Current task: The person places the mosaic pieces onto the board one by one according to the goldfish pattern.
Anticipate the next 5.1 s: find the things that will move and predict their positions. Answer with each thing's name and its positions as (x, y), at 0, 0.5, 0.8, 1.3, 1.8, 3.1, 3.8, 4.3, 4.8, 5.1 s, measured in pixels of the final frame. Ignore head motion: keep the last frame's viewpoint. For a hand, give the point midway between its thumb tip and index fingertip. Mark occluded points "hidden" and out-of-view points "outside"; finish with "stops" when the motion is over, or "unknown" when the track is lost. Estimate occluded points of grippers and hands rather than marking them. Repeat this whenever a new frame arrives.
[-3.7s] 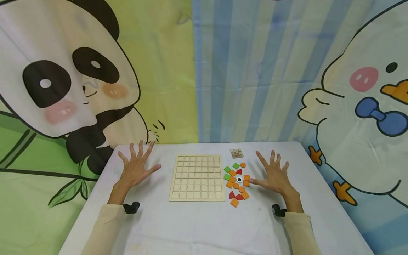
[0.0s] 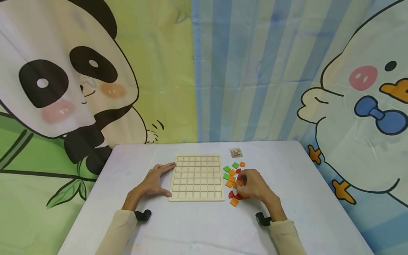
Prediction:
orange round mosaic piece: (239, 183) (219, 181) (206, 180) (189, 179) (178, 181) stops
right hand: (236, 186) (216, 183) (204, 182) (187, 180) (176, 182) (198, 172) (230, 178) (234, 186) stops

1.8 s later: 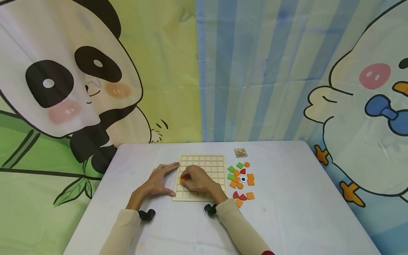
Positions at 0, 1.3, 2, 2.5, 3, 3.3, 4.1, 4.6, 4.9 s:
orange round mosaic piece: (240, 186) (240, 186) (240, 186) (240, 186) (240, 186) (241, 186) (235, 181) (225, 179) (216, 176)
right hand: (180, 182) (202, 173) (234, 178) (238, 186) (239, 188) (239, 187) (234, 184) (223, 181) (213, 177)

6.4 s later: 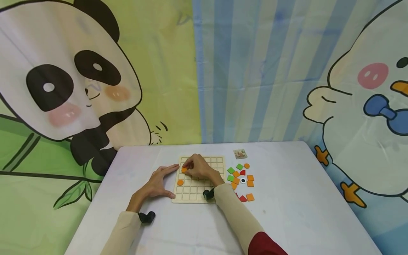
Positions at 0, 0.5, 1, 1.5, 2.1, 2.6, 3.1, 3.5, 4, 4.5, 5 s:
orange round mosaic piece: (247, 166) (247, 166) (247, 166) (247, 166) (247, 166) (247, 166) (247, 166) (247, 167) (248, 166) (235, 167) (216, 175)
right hand: (182, 170) (180, 170) (180, 169) (192, 168) (213, 166) (236, 164) (246, 166) (245, 167) (245, 167) (233, 168) (214, 177)

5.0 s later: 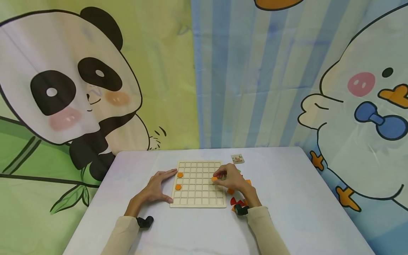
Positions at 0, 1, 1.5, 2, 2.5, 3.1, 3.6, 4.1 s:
orange round mosaic piece: (214, 179) (189, 192) (186, 194) stops
right hand: (212, 181) (186, 194) (183, 195) (183, 194) (181, 194) (182, 194) (201, 189) (228, 191)

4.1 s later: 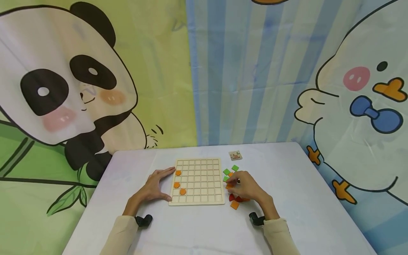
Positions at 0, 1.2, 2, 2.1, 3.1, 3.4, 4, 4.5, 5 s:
red quarter-circle mosaic piece: (238, 200) (239, 199) (230, 194) (227, 194) (200, 192) (195, 192) (190, 191) stops
right hand: (226, 188) (238, 200) (230, 197) (227, 197) (200, 195) (195, 194) (189, 194) stops

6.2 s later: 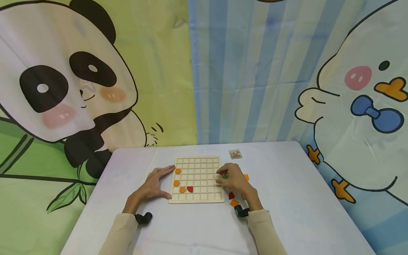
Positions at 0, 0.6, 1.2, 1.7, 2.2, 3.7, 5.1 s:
white eye mosaic piece with black dot: (238, 180) (238, 180) (239, 181) (237, 177) (224, 177) (190, 182) (190, 183)
right hand: (215, 179) (236, 180) (238, 182) (235, 180) (222, 180) (189, 182) (204, 177)

